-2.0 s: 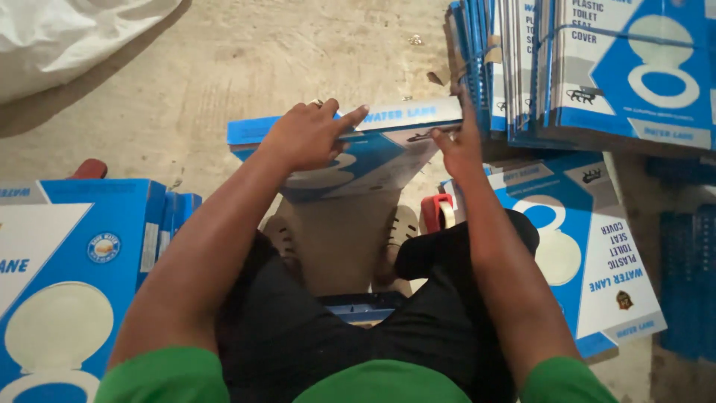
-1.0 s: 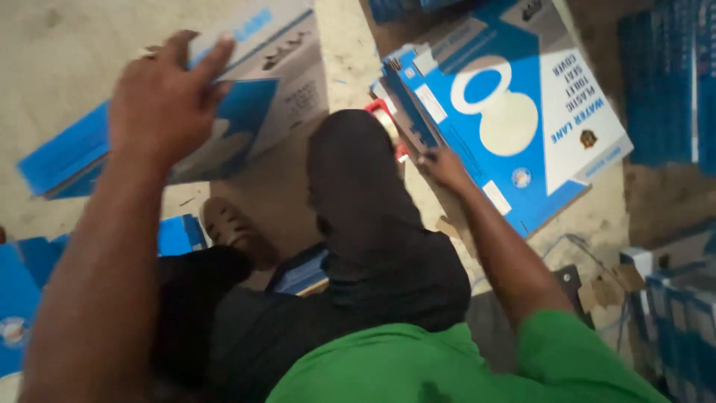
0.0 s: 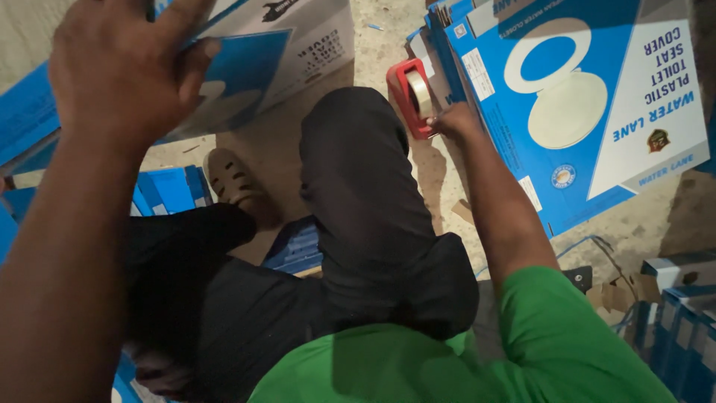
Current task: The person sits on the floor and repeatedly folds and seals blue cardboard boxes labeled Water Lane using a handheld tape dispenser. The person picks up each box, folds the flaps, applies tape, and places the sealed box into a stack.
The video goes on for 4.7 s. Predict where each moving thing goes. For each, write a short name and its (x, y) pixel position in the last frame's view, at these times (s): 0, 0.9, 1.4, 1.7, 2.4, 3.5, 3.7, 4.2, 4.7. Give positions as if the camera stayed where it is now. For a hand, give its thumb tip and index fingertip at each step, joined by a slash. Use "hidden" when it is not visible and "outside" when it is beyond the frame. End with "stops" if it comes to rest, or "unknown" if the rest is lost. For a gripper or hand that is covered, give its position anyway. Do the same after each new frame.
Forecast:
blue and white Water Lane cardboard box: (218, 73) (226, 69) (220, 76) (224, 75) (197, 80) (206, 82) (206, 85) (211, 82) (240, 56)
left hand: (196, 44)/(198, 3) (195, 47)/(179, 31) (189, 46)/(170, 38) (182, 44)/(163, 43) (219, 61)/(232, 1) (202, 64)/(237, 19) (206, 64)/(237, 21) (214, 64)/(237, 18) (160, 110)/(133, 29)
right hand: (426, 122)/(436, 125) (436, 126)/(436, 133) (433, 144)/(437, 146) (431, 143)/(428, 144) (496, 52)/(494, 43) (317, 2)/outside (320, 26)/outside outside outside

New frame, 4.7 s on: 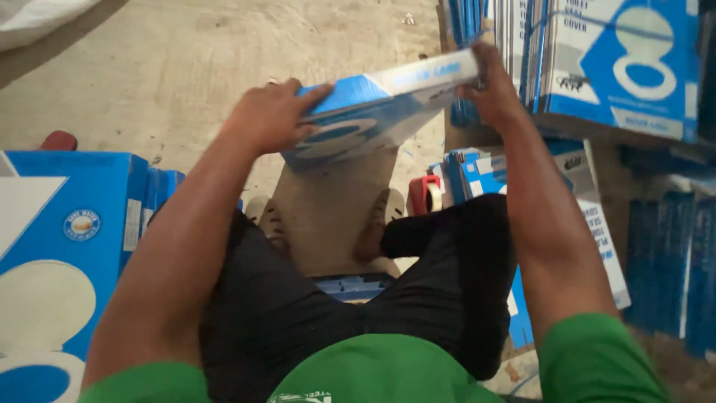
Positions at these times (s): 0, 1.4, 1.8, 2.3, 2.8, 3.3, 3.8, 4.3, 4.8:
blue and white Water Lane cardboard box: (364, 118) (331, 122) (327, 128) (320, 128) (309, 127) (309, 125) (365, 92) (344, 83) (358, 85)
left hand: (316, 129)/(329, 84) (260, 137)/(281, 107) (265, 138)/(279, 109) (273, 134)/(268, 108) (268, 129)/(260, 107) (270, 129)/(268, 109) (302, 132)/(290, 106) (297, 127)/(284, 107) (297, 134)/(288, 109)
right hand: (456, 91)/(470, 45) (434, 216)/(447, 223) (434, 218)/(440, 220) (438, 212)/(438, 217) (432, 227)/(433, 227) (430, 233)/(429, 236) (484, 150)/(483, 150) (318, 101)/(322, 110) (325, 110)/(353, 100)

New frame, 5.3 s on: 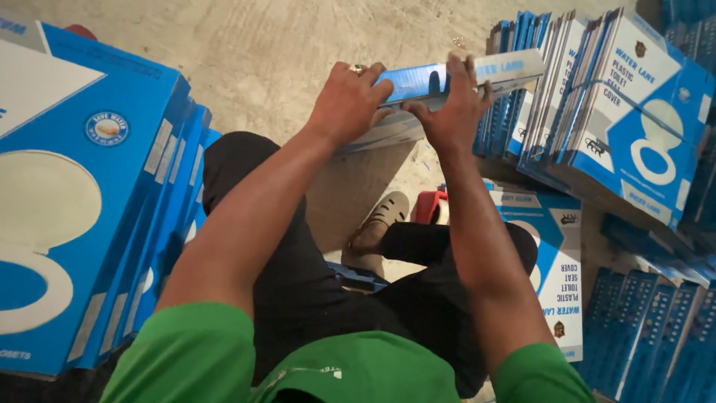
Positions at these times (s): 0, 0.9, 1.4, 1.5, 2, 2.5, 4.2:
blue and white Water Lane cardboard box: (436, 95) (429, 98) (439, 76) (393, 47) (35, 84) (33, 176) (33, 176)
blue and white Water Lane cardboard box: (543, 269) (543, 269) (543, 269) (543, 269) (543, 269) (543, 269) (535, 32)
left hand: (387, 114)/(384, 90) (390, 119)/(390, 97) (385, 94)/(375, 42) (345, 60)/(322, 15) outside (46, 230)/(21, 233) (620, 150)/(606, 87)
right hand: (397, 105)/(452, 55) (419, 72)/(441, 75) (456, 162)/(461, 153) (454, 156)/(459, 150) (401, 167)/(410, 155) (511, 177)/(520, 173) (534, 237)/(556, 213)

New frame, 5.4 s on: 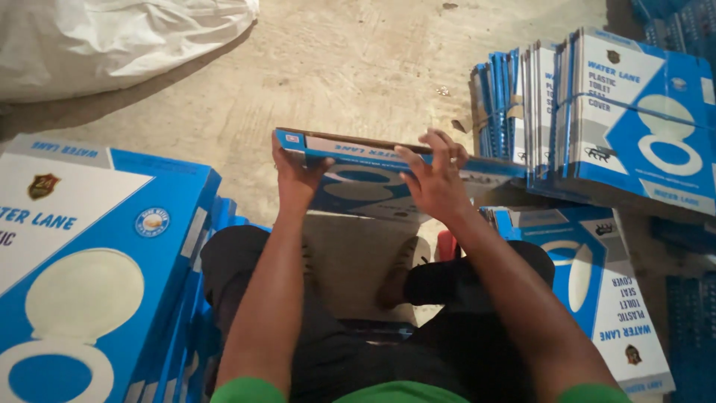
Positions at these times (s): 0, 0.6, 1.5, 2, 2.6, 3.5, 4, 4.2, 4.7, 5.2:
left hand: (331, 159)/(274, 131) (334, 161)/(289, 136) (326, 161)/(320, 141) (313, 161)/(301, 134) (305, 146)/(276, 120) (303, 133)/(297, 130) (309, 135)/(294, 129) (307, 135)/(281, 135) (317, 145)/(295, 130) (338, 151)/(301, 132)
right hand: (402, 174)/(397, 150) (353, 171)/(363, 152) (444, 138)/(474, 97) (485, 177)/(504, 153) (481, 175)/(506, 152) (503, 151)/(490, 146) (496, 160)/(493, 156) (488, 162)/(501, 155) (463, 150)/(498, 123) (427, 155)/(443, 131)

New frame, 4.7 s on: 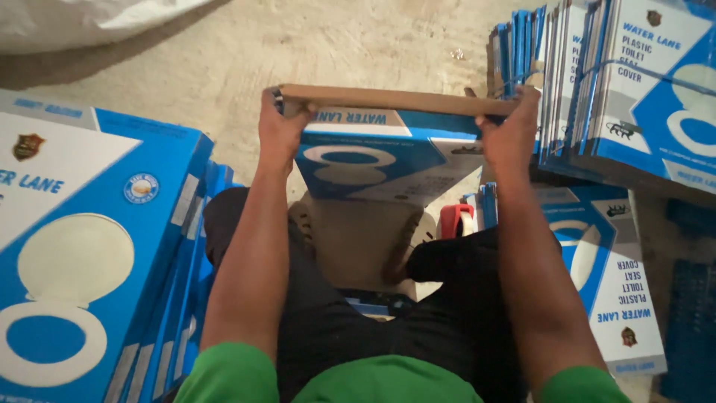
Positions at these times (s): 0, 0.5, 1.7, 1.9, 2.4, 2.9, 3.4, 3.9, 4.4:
blue and white Water Lane cardboard box: (386, 151) (384, 152) (399, 150) (396, 147) (397, 151) (412, 142) (432, 145) (424, 148) (417, 149)
left hand: (313, 110)/(290, 93) (335, 117)/(296, 95) (358, 153)/(373, 106) (369, 145)/(391, 96) (435, 142)/(463, 123) (425, 133)/(448, 111) (420, 136)/(442, 114) (405, 134)/(424, 118) (402, 134)/(409, 120)
right hand: (473, 120)/(516, 91) (432, 125)/(452, 98) (458, 150)/(480, 103) (459, 152)/(478, 107) (470, 147)/(467, 112) (483, 269)/(483, 268) (456, 257)/(461, 254) (458, 249)/(465, 253) (459, 247)/(464, 254)

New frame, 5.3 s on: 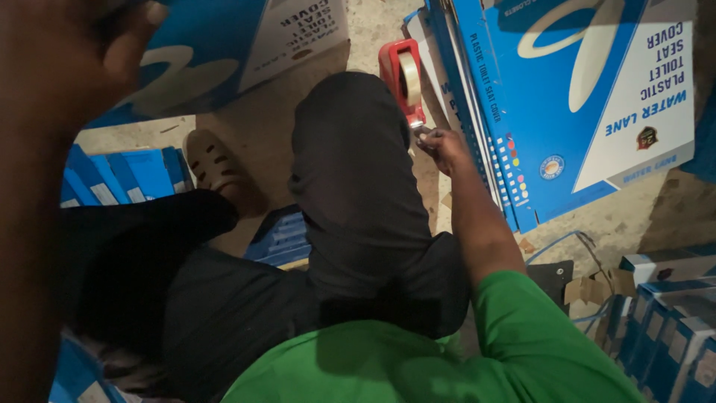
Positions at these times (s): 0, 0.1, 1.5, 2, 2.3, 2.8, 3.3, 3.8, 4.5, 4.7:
blue and white Water Lane cardboard box: (207, 56) (209, 56) (146, 67) (164, 61) (178, 66) (175, 68) (174, 61) (181, 34) (186, 22) (187, 25)
left hand: (151, 27)/(141, 29) (153, 31)/(141, 35) (167, 40)/outside (163, 36)/outside (169, 37)/outside (169, 42)/outside (181, 59)/outside (89, 89)/(22, 4) (63, 99)/(25, 77) (61, 112)/(20, 93)
right hand: (425, 140)/(425, 139) (423, 140)/(427, 141) outside outside outside outside outside outside (449, 138)/(460, 127) (432, 128)/(443, 117)

